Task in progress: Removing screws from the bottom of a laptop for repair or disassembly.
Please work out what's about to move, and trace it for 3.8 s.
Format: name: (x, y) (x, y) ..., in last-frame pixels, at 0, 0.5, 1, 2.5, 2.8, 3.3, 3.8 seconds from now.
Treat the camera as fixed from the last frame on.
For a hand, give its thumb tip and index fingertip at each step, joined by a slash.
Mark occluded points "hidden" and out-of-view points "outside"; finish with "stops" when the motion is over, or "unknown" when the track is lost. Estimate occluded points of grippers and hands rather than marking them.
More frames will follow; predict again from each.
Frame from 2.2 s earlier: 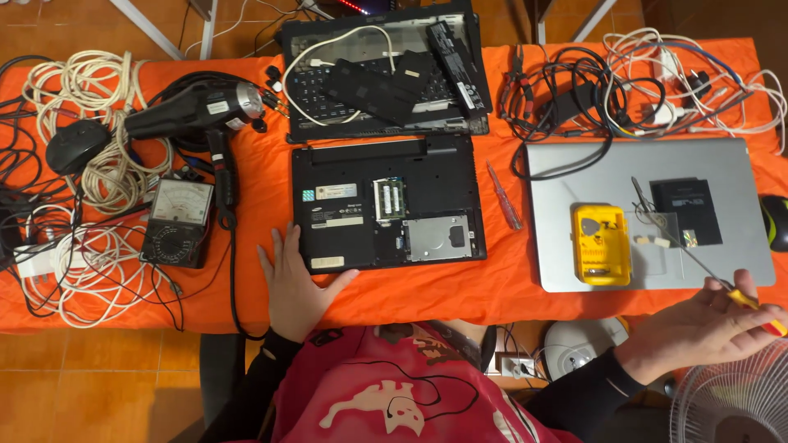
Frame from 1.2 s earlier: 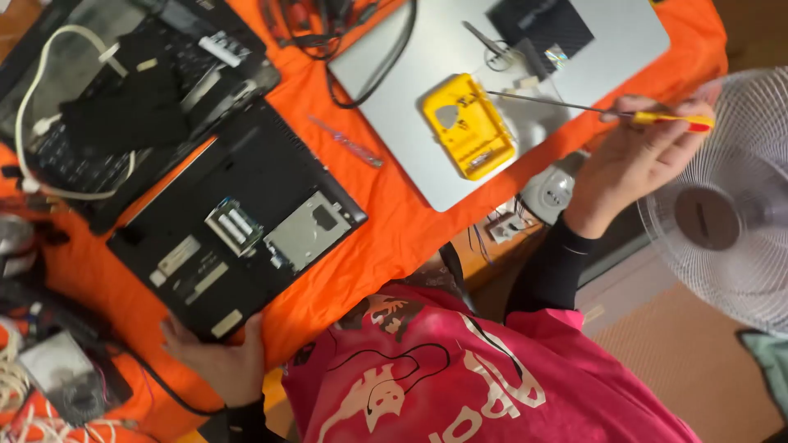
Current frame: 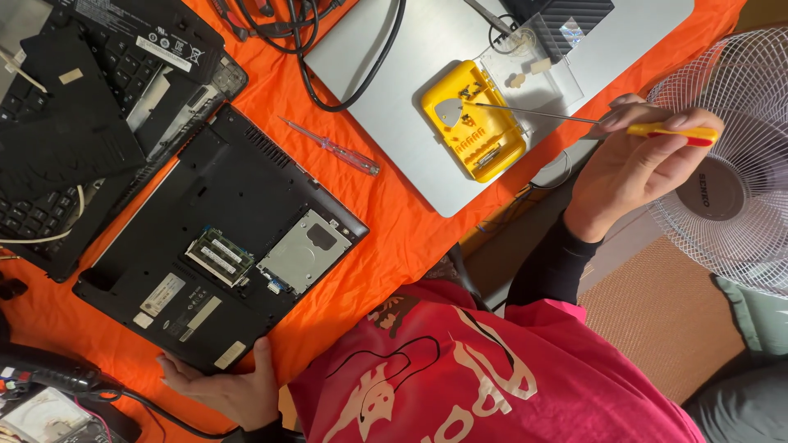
left hand: (263, 335)/(161, 360) (265, 337)/(161, 362) (259, 339)/(153, 368) (276, 329)/(162, 361) stops
right hand: (679, 138)/(665, 129) (697, 134)/(674, 122) (691, 134)/(669, 122) (508, 133)/(497, 122) (520, 132)/(509, 121) (539, 137)/(527, 126) (517, 96)/(505, 83)

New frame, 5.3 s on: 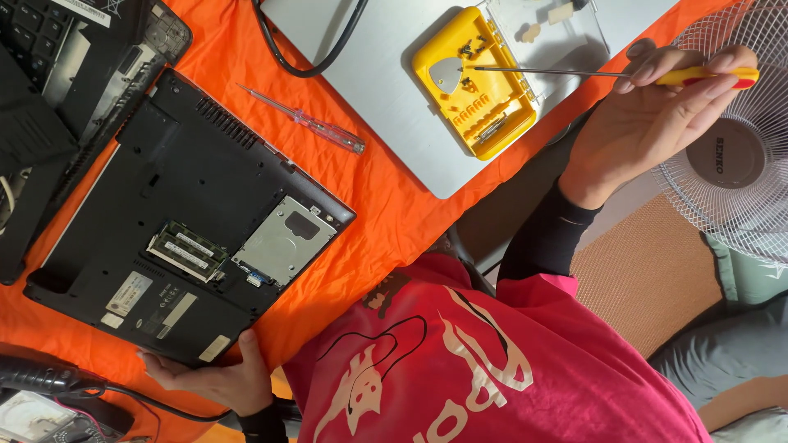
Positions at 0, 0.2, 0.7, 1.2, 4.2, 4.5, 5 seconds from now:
long screwdriver with yellow and red handle: (628, 75) (624, 76) (622, 81) (622, 83) (484, 96) (447, 113) (340, 175)
left hand: (249, 327)/(147, 361) (250, 327)/(149, 363) (247, 329)/(146, 366) (249, 328)/(146, 366) (249, 320)/(155, 352) (254, 319)/(156, 352) (268, 312)/(156, 345)
right hand: (722, 87)/(697, 76) (722, 83)/(694, 79) (720, 90)/(692, 84) (722, 93)/(695, 83) (549, 114)/(514, 93) (508, 135)/(476, 118) (354, 191)/(336, 197)

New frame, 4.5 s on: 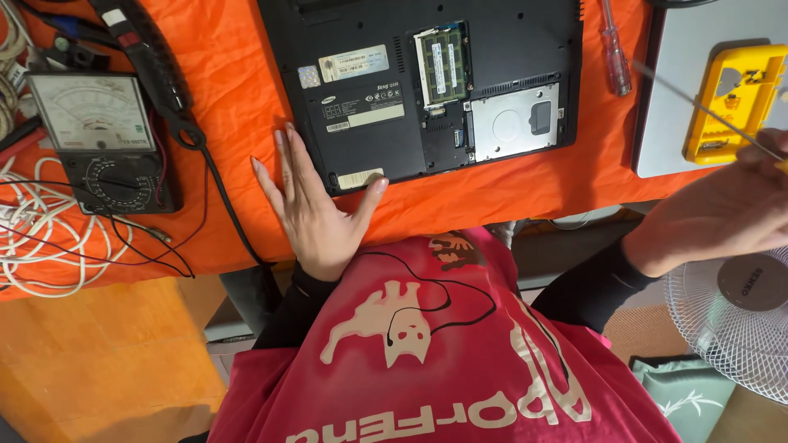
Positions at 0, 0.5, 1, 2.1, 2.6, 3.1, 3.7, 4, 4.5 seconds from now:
long screwdriver with yellow and red handle: (749, 138) (593, 120) (621, 98) (616, 80) (618, 74) (643, 134) outside outside outside
left hand: (384, 180)/(288, 133) (398, 185)/(294, 127) (403, 181)/(319, 117) (403, 189)/(295, 124) (403, 187)/(295, 125) (369, 147)/(279, 69) (209, 12)/outside (203, 19)/outside (217, 33)/outside
right hand: outside/(777, 158) (576, 143)/(578, 134) (588, 150)/(587, 142) (582, 134)/(585, 125) (587, 131)/(589, 122) (617, 143)/(622, 133) outside outside outside

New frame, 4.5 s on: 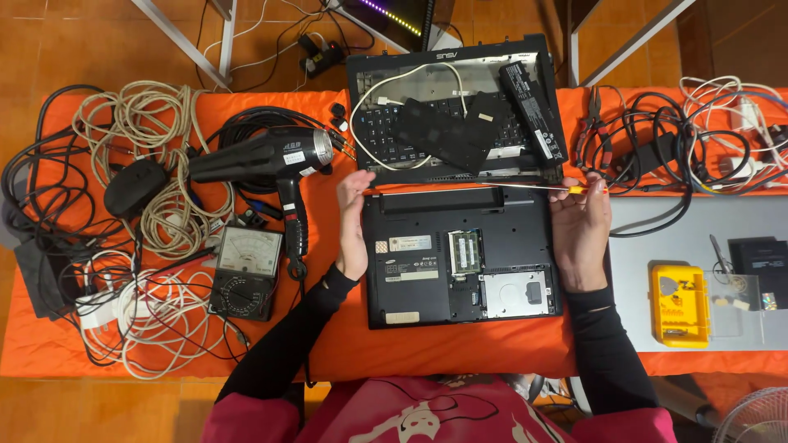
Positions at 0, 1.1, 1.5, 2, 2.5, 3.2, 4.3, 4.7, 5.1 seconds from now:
long screwdriver with yellow and red handle: (553, 188) (556, 187) (563, 184) (694, 230) outside outside stops
left hand: (349, 198)/(363, 172) (371, 198)/(368, 184) (385, 207)/(371, 176) (397, 216)/(393, 182) (392, 211)/(385, 184) stops
right hand: (605, 182)/(589, 177) (609, 178)/(592, 171) (615, 175)/(599, 167) (754, 258)/(744, 248) outside outside outside outside outside

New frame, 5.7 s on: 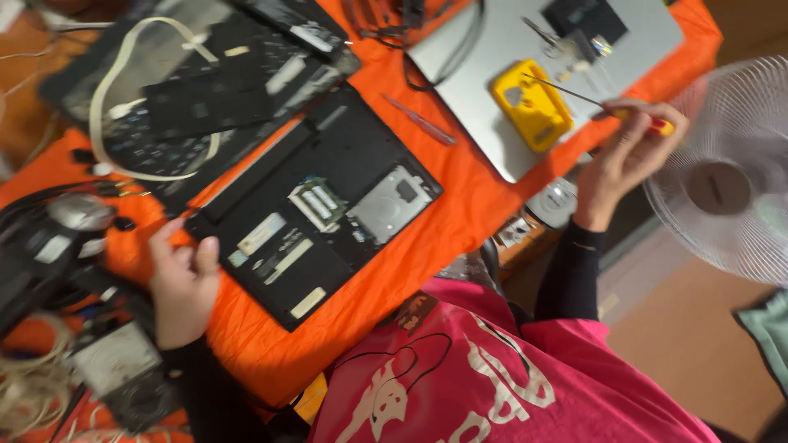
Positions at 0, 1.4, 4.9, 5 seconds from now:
long screwdriver with yellow and red handle: (600, 105) (573, 89) (336, 270) (338, 267)
left hand: (213, 243)/(183, 223) (186, 243)/(184, 239) (225, 221)/(230, 236) unknown
right hand: (644, 116)/(642, 114) (643, 104)/(611, 98) (361, 262)/(363, 242) (363, 258)/(365, 238)

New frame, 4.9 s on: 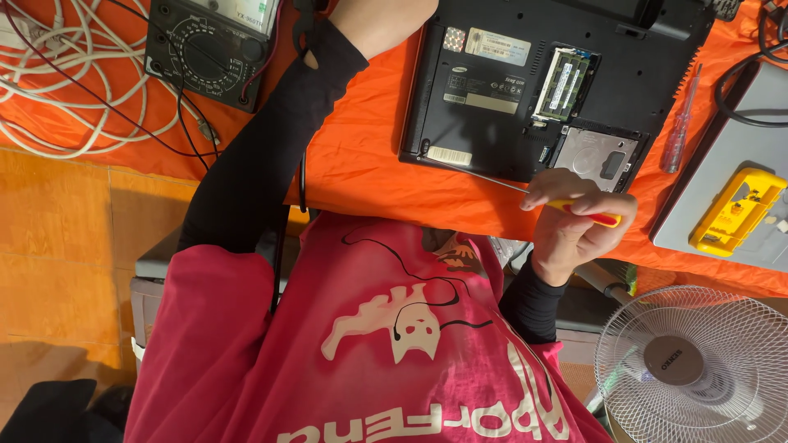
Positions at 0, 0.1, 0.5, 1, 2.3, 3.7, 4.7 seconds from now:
long screwdriver with yellow and red handle: (532, 193) (532, 192) (540, 190) (676, 138) outside outside outside
right hand: (587, 225)/(586, 203) (588, 222)/(588, 202) (605, 219)/(599, 202) (771, 165)/(732, 159) outside outside outside

